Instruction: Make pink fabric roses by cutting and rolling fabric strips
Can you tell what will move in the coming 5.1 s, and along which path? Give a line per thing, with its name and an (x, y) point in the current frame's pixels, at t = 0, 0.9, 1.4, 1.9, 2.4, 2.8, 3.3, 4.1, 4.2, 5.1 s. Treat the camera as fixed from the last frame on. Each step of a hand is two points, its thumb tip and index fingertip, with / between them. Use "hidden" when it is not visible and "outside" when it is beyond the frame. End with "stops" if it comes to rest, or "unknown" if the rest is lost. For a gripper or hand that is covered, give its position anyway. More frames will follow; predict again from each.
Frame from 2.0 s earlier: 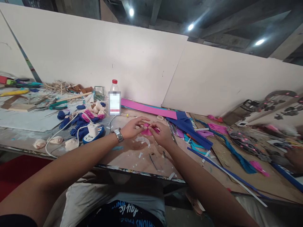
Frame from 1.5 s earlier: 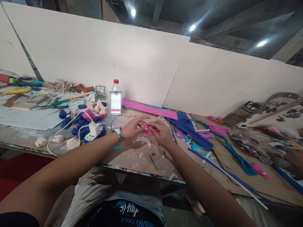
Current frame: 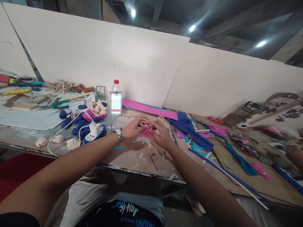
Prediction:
small pink fabric strip rose: (148, 131) (149, 125) (150, 126) (149, 129) (148, 129) stops
left hand: (148, 126)/(149, 120) (147, 121)/(143, 125) (146, 120)/(142, 125) (150, 128)/(149, 121) (148, 125)/(149, 124) (149, 126)/(150, 124) (148, 126)/(149, 124) (150, 126)/(151, 122) (150, 126)/(152, 121) (149, 126)/(153, 118)
right hand: (149, 128)/(146, 123) (153, 125)/(150, 122) (155, 124)/(152, 120) (149, 127)/(147, 123) (152, 126)/(151, 126) (151, 126)/(151, 127) (151, 127)/(151, 127) (151, 127)/(150, 127) (151, 127)/(150, 127) (149, 128)/(150, 130)

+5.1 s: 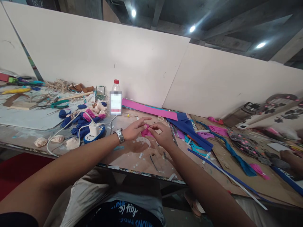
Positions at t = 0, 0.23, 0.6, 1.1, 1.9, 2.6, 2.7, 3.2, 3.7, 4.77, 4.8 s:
small pink fabric strip rose: (146, 131) (145, 132) (146, 133) (151, 124) (152, 125) (150, 125) (148, 128) (146, 130) stops
left hand: (149, 126)/(153, 119) (148, 128)/(153, 118) (149, 129)/(152, 117) (146, 120)/(141, 126) (147, 122)/(144, 125) (143, 122)/(141, 124) (144, 122)/(142, 122) (150, 126)/(149, 122) (149, 124)/(150, 124) stops
right hand: (149, 128)/(149, 130) (148, 129)/(148, 127) (146, 131)/(144, 127) (153, 125)/(155, 122) (155, 124)/(156, 120) (154, 123)/(154, 122) (150, 126)/(151, 124) (147, 129)/(147, 124) (150, 128)/(151, 126) stops

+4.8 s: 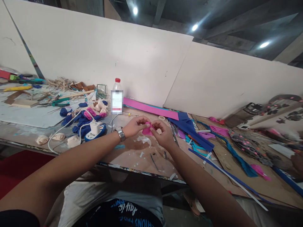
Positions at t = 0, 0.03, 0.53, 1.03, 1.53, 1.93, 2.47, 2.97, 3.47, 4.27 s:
left hand: (151, 125)/(150, 124) (151, 125)/(150, 124) (151, 124)/(150, 122) (150, 124)/(151, 123) (151, 126)/(151, 123) (151, 127)/(153, 115) (152, 131)/(155, 126) (153, 131)/(153, 135) (152, 132)/(151, 136) (149, 128)/(148, 130)
right hand: (151, 127)/(151, 126) (151, 127)/(151, 125) (151, 128)/(151, 125) (152, 126)/(151, 126) (151, 126)/(152, 127) (149, 128)/(146, 122) (149, 127)/(151, 125) (150, 127)/(150, 126) unknown

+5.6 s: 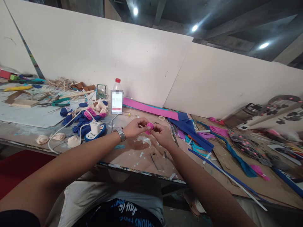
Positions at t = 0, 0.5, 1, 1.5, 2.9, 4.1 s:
left hand: (152, 128)/(150, 126) (152, 126)/(149, 126) (150, 130)/(148, 130) (149, 127)/(148, 127) (148, 128)/(148, 132) (147, 128)/(145, 129)
right hand: (148, 129)/(148, 130) (148, 129)/(147, 131) (149, 127)/(148, 127) (152, 128)/(150, 125) (149, 129)/(150, 123) (148, 130)/(150, 127)

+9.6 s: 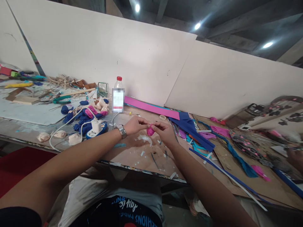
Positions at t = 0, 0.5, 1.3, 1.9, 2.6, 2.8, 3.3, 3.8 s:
left hand: (152, 126)/(151, 127) (153, 128)/(152, 129) (152, 131)/(148, 132) (152, 128)/(150, 132) (151, 125)/(149, 130) (150, 125)/(149, 130) (151, 127)/(149, 131) (153, 135)/(149, 134)

